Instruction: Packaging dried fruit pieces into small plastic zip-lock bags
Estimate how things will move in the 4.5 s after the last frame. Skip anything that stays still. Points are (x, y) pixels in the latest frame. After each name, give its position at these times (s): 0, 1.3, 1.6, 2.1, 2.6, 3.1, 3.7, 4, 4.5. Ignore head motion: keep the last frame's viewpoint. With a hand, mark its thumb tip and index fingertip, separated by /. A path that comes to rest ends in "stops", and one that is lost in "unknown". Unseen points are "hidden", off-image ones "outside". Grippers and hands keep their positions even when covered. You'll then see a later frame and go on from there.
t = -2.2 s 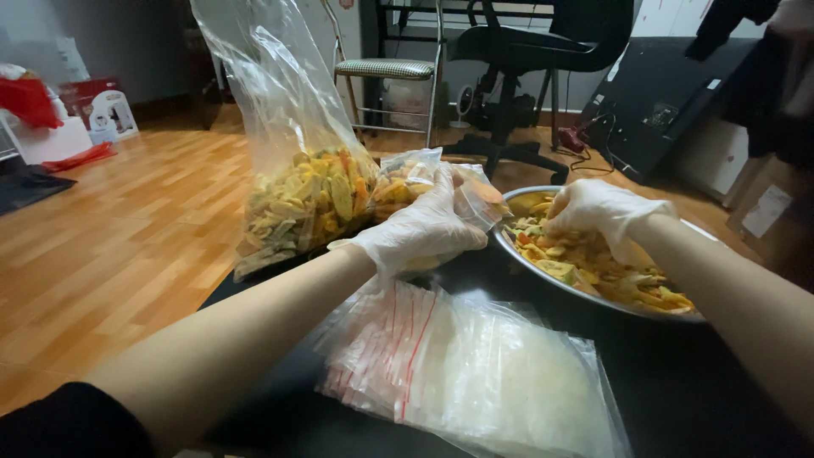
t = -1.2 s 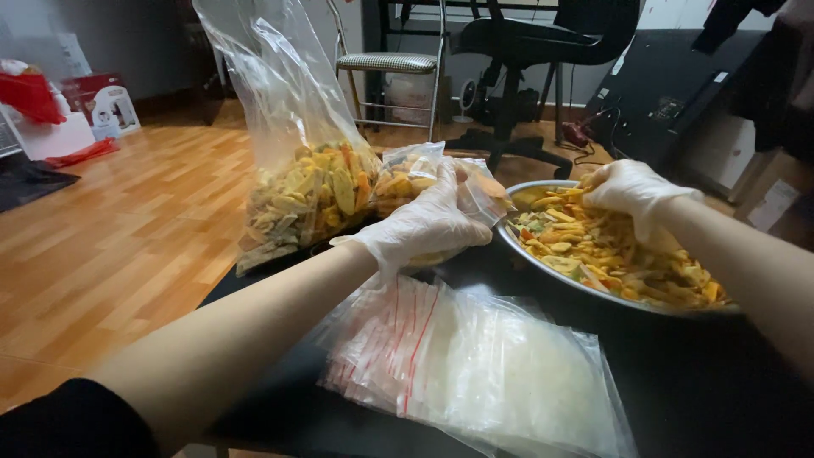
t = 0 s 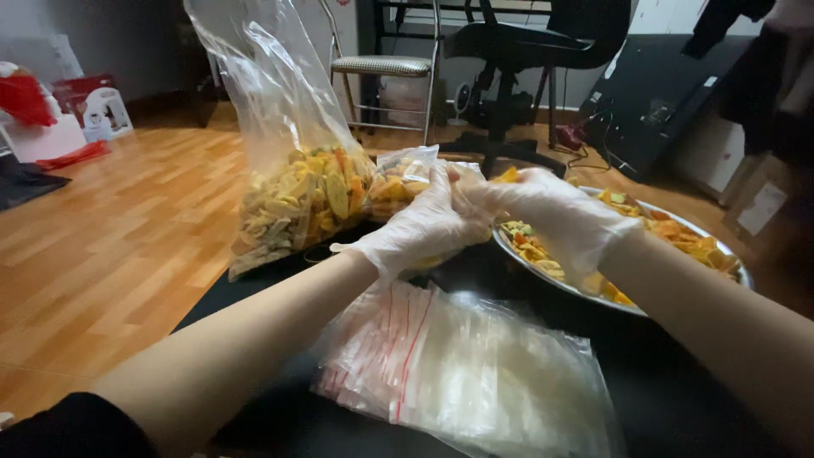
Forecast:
small zip-lock bag: (468, 214) (453, 230) (453, 229) (441, 221) (462, 236) (462, 214) (457, 221) stops
left hand: (499, 223)/(458, 177) (479, 178)/(461, 180) (486, 190)/(476, 165) (470, 175)/(468, 171) (471, 171)/(473, 184) (473, 165)/(477, 167) (470, 163)/(476, 167) (469, 163)/(475, 167) (472, 170)/(475, 163)
right hand: (452, 170)/(478, 187) (480, 169)/(468, 178) (529, 197)/(528, 194) (541, 246)/(542, 233) (522, 145)/(513, 153) (554, 161)/(539, 149) (521, 215)/(534, 209) (526, 197)/(530, 189) (464, 168)/(460, 167)

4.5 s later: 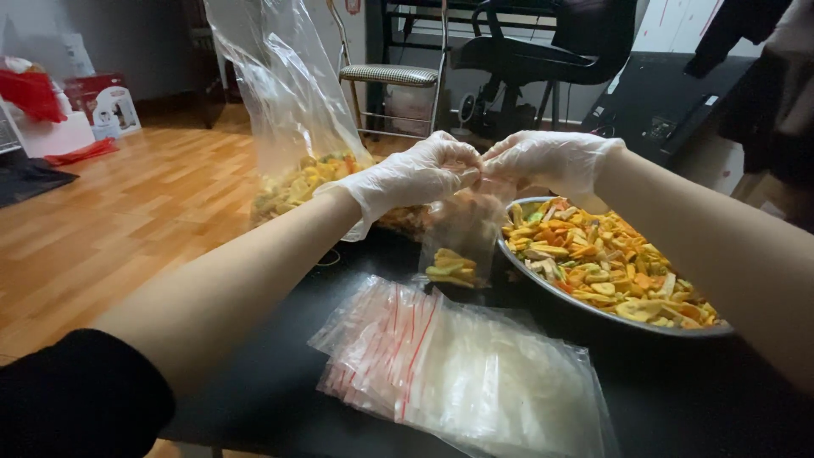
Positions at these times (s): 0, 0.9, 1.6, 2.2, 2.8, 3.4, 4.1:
left hand: (480, 182)/(483, 176) (468, 177)/(463, 177) (468, 182)/(473, 176) (471, 178)/(473, 170) (475, 177)/(480, 174) (473, 177)/(479, 175) (480, 180)/(486, 178)
right hand: (473, 181)/(468, 179) (467, 159)/(463, 175) (495, 190)/(482, 186) (525, 176)/(522, 178) (517, 148)/(508, 142) (521, 247)/(514, 230) (487, 143)/(485, 156)

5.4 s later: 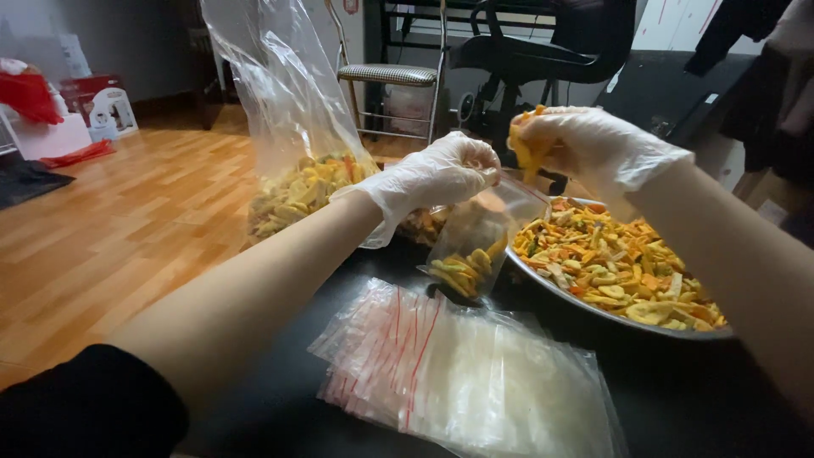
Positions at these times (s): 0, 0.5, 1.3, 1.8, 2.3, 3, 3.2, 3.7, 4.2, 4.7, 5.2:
yellow dried fruit stick: hidden hidden hidden hidden hidden (524, 331) (524, 331) (524, 331) (524, 331) (536, 254) (551, 158)
right hand: (519, 138)/(519, 123) (497, 180)/(491, 162) (514, 154)/(500, 160) (568, 239)/(579, 229) (559, 203)/(549, 184) (503, 169)/(499, 153) (536, 171)/(529, 162) (541, 221)/(542, 213) (538, 192)/(537, 203) (507, 339)/(508, 324) (532, 145)/(526, 146)

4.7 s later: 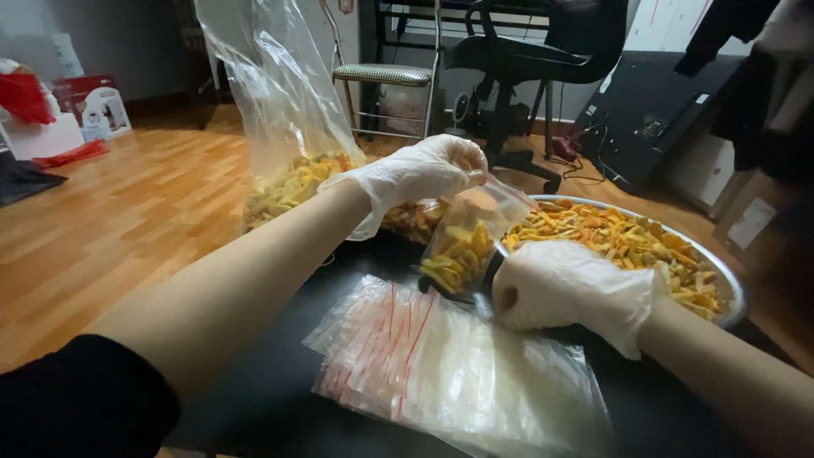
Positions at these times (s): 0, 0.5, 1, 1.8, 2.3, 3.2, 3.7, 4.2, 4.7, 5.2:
yellow dried fruit stick: (526, 248) (540, 153) hidden hidden hidden hidden hidden hidden hidden hidden
left hand: (486, 184)/(489, 181) (482, 182)/(485, 181) (474, 176)/(477, 173) (471, 176)/(475, 175) (469, 174)/(471, 171) (467, 176)/(470, 180) (472, 180)/(476, 177) stops
right hand: (499, 330)/(500, 317) (521, 141)/(516, 143) (469, 170)/(467, 169) (517, 214)/(519, 208) (479, 142)/(477, 147) (509, 171)/(522, 177) (517, 215)/(520, 211) (510, 256)/(514, 246) (515, 165)/(519, 166) (507, 185)/(515, 189)

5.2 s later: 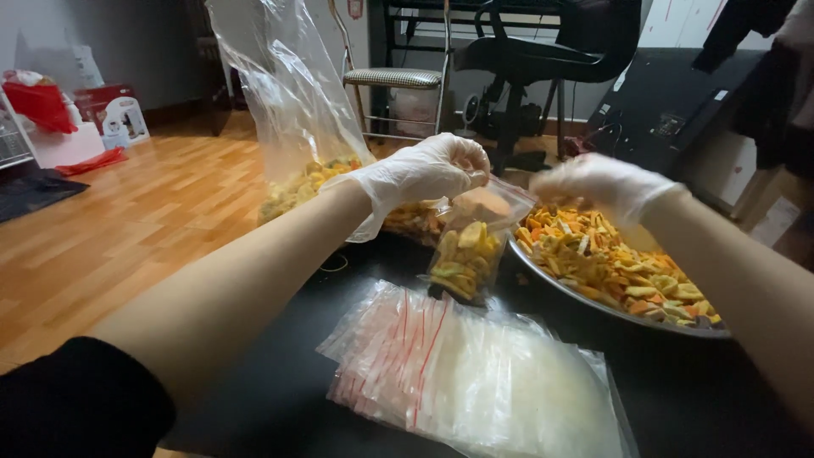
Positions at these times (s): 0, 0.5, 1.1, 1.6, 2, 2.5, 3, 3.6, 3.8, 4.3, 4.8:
right hand: (519, 187)/(527, 191) (528, 191)/(535, 188) (537, 211)/(560, 198) (556, 228)/(550, 209) (508, 154)/(504, 141) (514, 146)/(503, 149) (552, 267)/(555, 241) (523, 156)/(516, 136) (491, 184)/(482, 165) (527, 186)/(520, 192) (550, 296)/(544, 290)

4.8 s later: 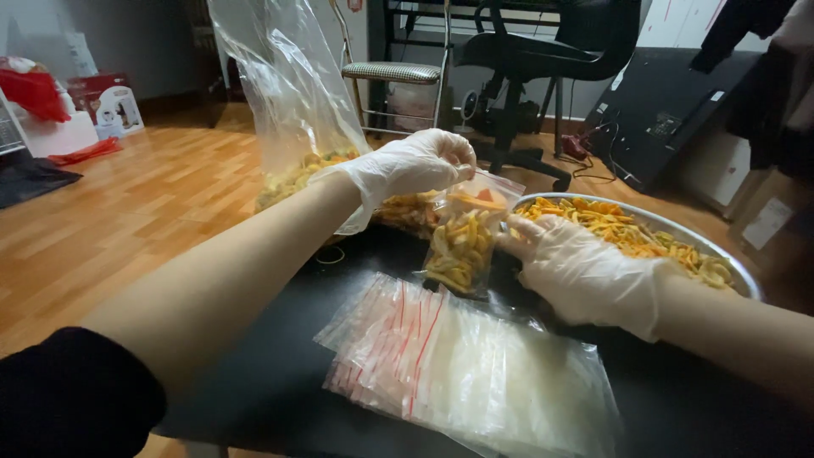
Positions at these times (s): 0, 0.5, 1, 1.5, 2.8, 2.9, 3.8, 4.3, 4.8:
small zip-lock bag: (467, 234) (470, 233) (468, 233) (465, 232) (439, 189) (439, 186) (451, 196) (472, 209) (464, 214)
left hand: (472, 173)/(475, 171) (472, 174)/(473, 175) (462, 175)/(466, 178) (459, 175)/(462, 177) (448, 204)/(448, 170) (451, 207)/(456, 177) (454, 213)/(468, 191) (462, 225)/(470, 220) (466, 218)/(478, 201)
right hand: (546, 290)/(540, 285) (528, 287)/(521, 286) (453, 187)/(451, 179) (472, 167)/(471, 160) (458, 128)/(454, 133) (460, 126)/(443, 134) (453, 167)/(445, 155) (489, 136)/(481, 154) (469, 159)/(470, 169)

